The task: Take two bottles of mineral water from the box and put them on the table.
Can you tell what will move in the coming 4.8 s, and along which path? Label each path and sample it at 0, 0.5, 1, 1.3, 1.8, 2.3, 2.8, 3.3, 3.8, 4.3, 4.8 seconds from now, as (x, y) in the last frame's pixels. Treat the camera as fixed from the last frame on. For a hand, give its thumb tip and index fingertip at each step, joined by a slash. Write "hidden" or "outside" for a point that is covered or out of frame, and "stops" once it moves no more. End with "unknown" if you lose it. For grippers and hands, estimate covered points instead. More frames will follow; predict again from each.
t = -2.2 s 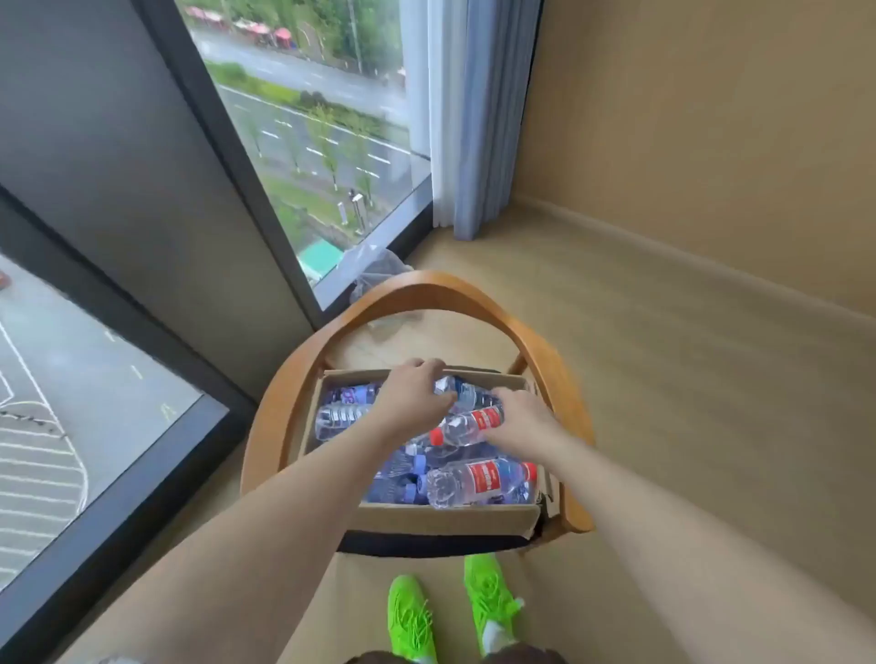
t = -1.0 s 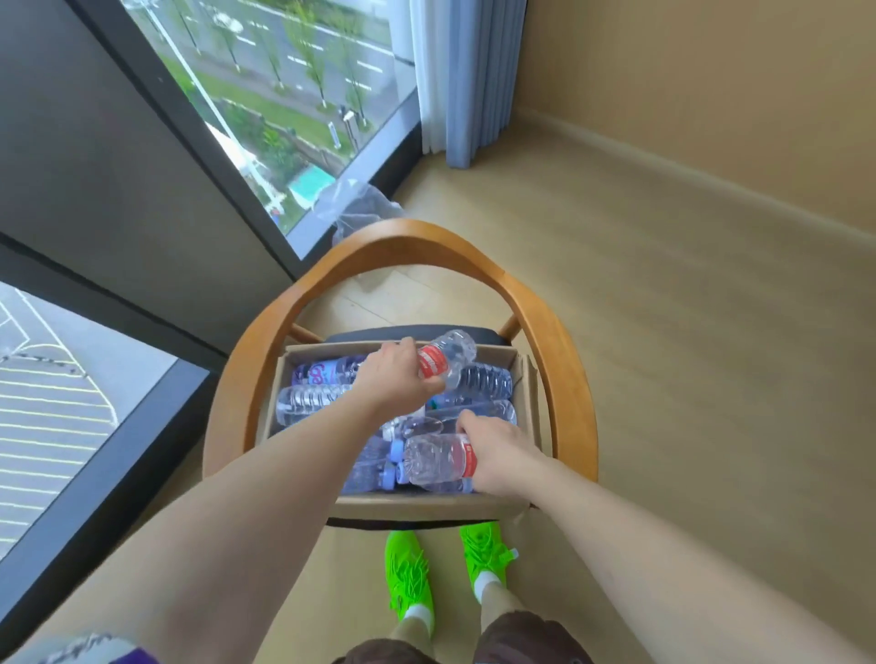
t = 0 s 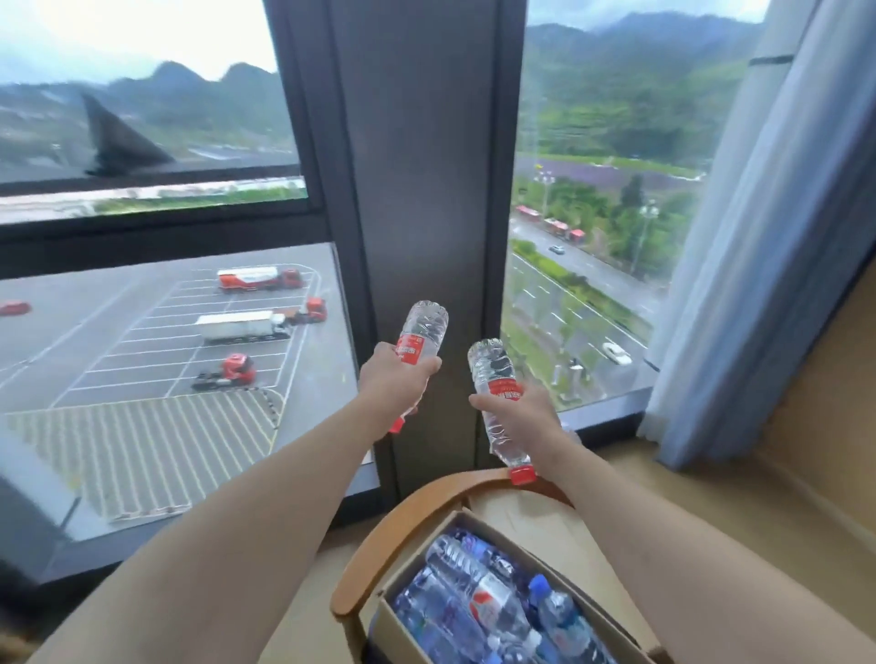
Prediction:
small red-cap, red-label water bottle: (413, 356) (26, 475) hidden hidden hidden hidden hidden hidden hidden hidden hidden
small red-cap, red-label water bottle: (501, 407) (212, 460) hidden hidden hidden hidden hidden hidden hidden hidden hidden
left hand: (435, 354)/(404, 357) (80, 443)/(26, 466) unknown
right hand: (470, 398)/(489, 396) (158, 471)/(202, 446) unknown

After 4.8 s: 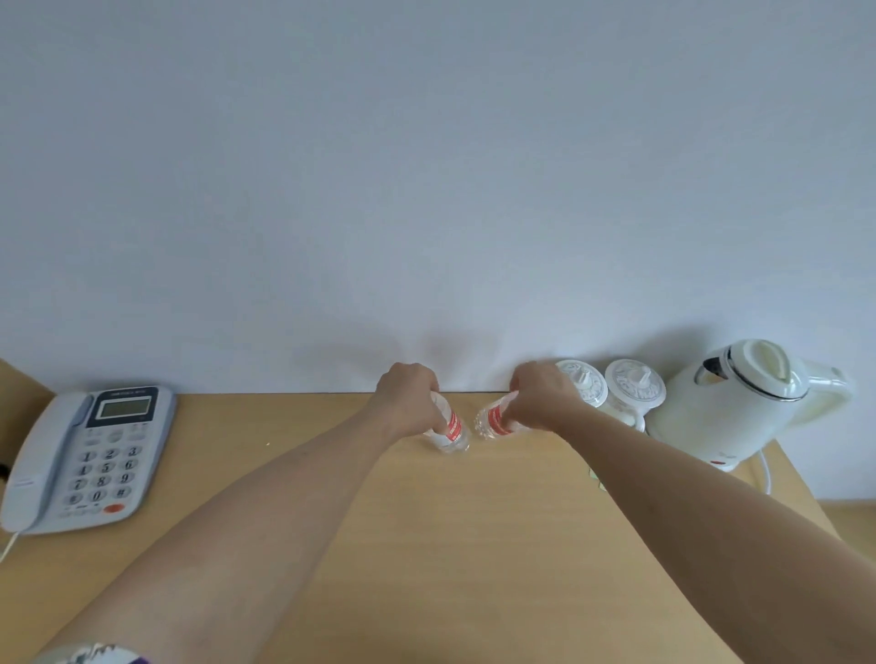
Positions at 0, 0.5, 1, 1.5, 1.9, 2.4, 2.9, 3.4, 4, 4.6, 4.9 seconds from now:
small red-cap, red-label water bottle: (443, 424) (469, 388) (474, 381) (482, 373) (498, 370) (495, 371) (495, 371) hidden hidden hidden hidden
small red-cap, red-label water bottle: (504, 415) (517, 379) (521, 374) (528, 370) (537, 365) (538, 369) (538, 369) hidden hidden hidden hidden
left hand: (444, 431)/(435, 395) (462, 392)/(460, 359) (478, 388)/(474, 363) (486, 380)/(478, 348) (495, 383)/(491, 346) (494, 364)/(488, 331) (644, 416)/(651, 368) outside unknown
right hand: (510, 427)/(516, 404) (524, 383)/(526, 353) (514, 383)/(529, 353) (520, 379)/(529, 349) (525, 377)/(537, 344) (553, 368)/(552, 330) (687, 452)/(722, 411) unknown

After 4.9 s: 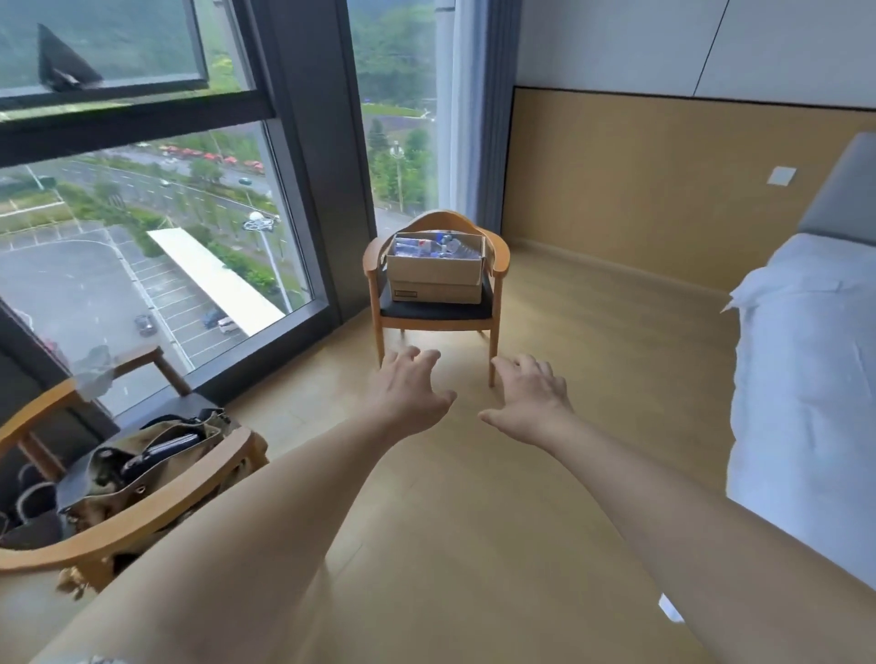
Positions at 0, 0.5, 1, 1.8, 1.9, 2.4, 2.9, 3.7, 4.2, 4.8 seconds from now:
slim water bottle with pale blue cap: hidden hidden hidden (414, 254) (414, 254) (414, 254) (414, 254) (407, 237) (404, 238) (390, 208)
slim water bottle with pale blue cap: hidden hidden hidden hidden hidden (415, 234) (415, 234) (417, 234) (415, 239) (411, 193)
left hand: (455, 389)/(435, 351) (458, 269)/(442, 252) (445, 234)/(433, 224) (428, 227)/(422, 220) (427, 231)/(421, 226) (422, 256)/(426, 252) (416, 256)/(423, 250) (415, 234)/(411, 233) (412, 235)/(409, 234) (399, 202)/(394, 202)
right hand: (477, 408)/(495, 366) (473, 285)/(483, 261) (458, 244)/(466, 227) (440, 237)/(447, 229) (441, 241)/(448, 235) (448, 256)/(444, 258) (445, 256)/(443, 257) (428, 254)/(427, 257) (415, 258)/(420, 263) (409, 197)/(410, 204)

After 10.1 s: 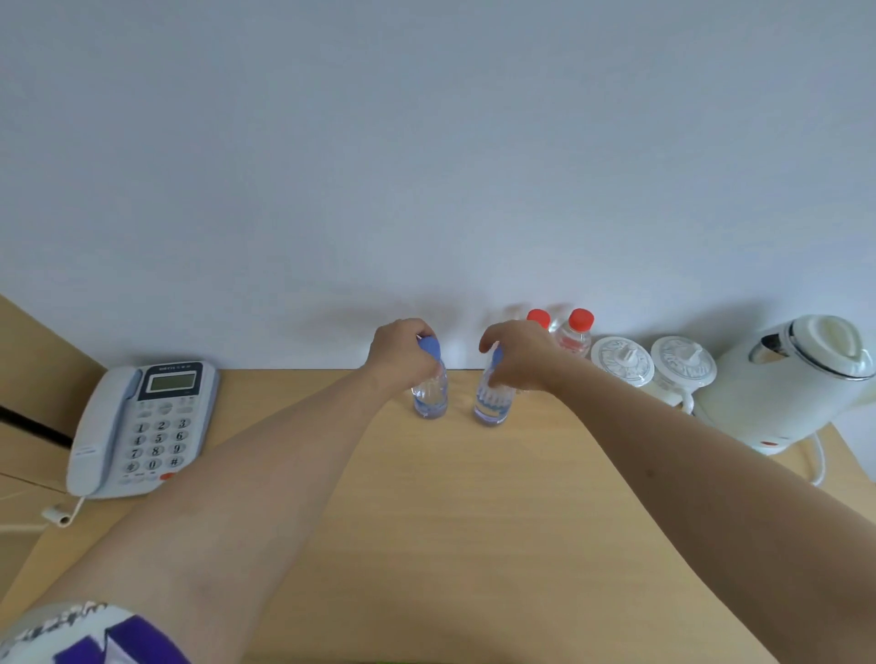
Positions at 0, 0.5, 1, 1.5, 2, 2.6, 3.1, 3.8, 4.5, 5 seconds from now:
slim water bottle with pale blue cap: (430, 379) (438, 365) (452, 351) (454, 349) (459, 350) (454, 382) (449, 420) hidden hidden hidden
slim water bottle with pale blue cap: (497, 386) (486, 365) (489, 358) (489, 354) (491, 354) (493, 362) (493, 362) hidden hidden hidden
left hand: (434, 370)/(435, 345) (426, 351)/(443, 328) (444, 340)/(456, 316) (444, 342)/(460, 318) (446, 339)/(454, 306) (497, 367)/(495, 332) outside unknown
right hand: (495, 375)/(483, 349) (499, 344)/(496, 339) (494, 337)/(497, 329) (503, 327)/(500, 325) (494, 338)/(498, 326) (528, 417)/(557, 355) outside unknown

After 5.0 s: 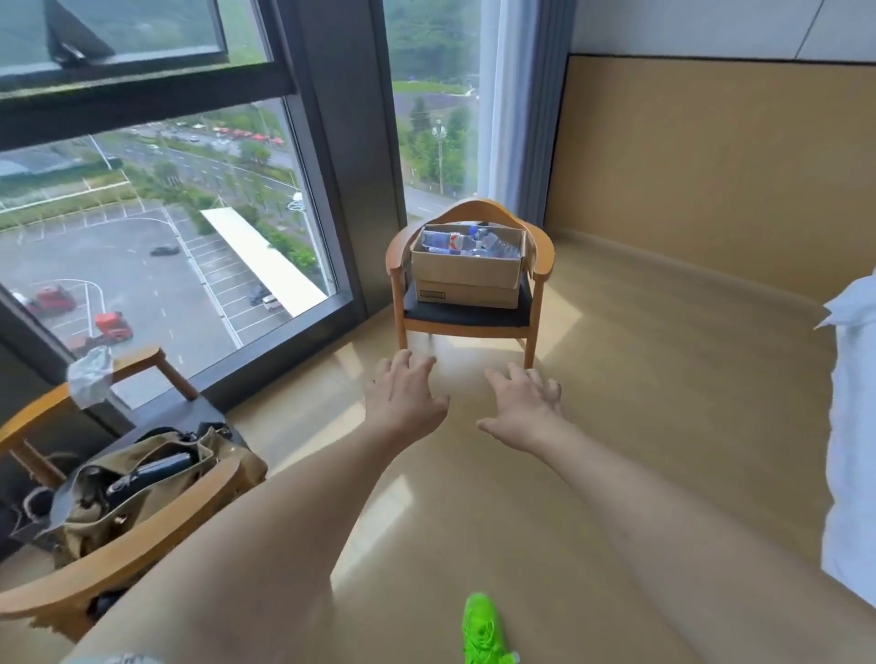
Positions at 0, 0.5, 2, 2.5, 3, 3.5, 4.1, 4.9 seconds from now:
clear water bottle with white cap: (445, 242) (445, 242) (445, 242) (445, 242) (447, 240) (419, 197) (289, 191) (126, 406)
ribbed water bottle with dark blue cap: (495, 245) (495, 245) (495, 245) (495, 245) (493, 246) (452, 196) (328, 173) (122, 352)
left hand: (446, 393)/(431, 358) (448, 273)/(440, 258) (459, 237)/(460, 234) (454, 249)/(458, 240) (449, 241)/(454, 235) (430, 195)/(418, 190) (308, 180)/(283, 175) (132, 368)/(77, 406)
right hand: (476, 419)/(485, 382) (464, 290)/(471, 266) (480, 234)/(484, 228) (488, 242)/(482, 231) (490, 239)/(484, 233) (444, 190)/(447, 184) (318, 172)/(319, 163) (120, 361)/(84, 357)

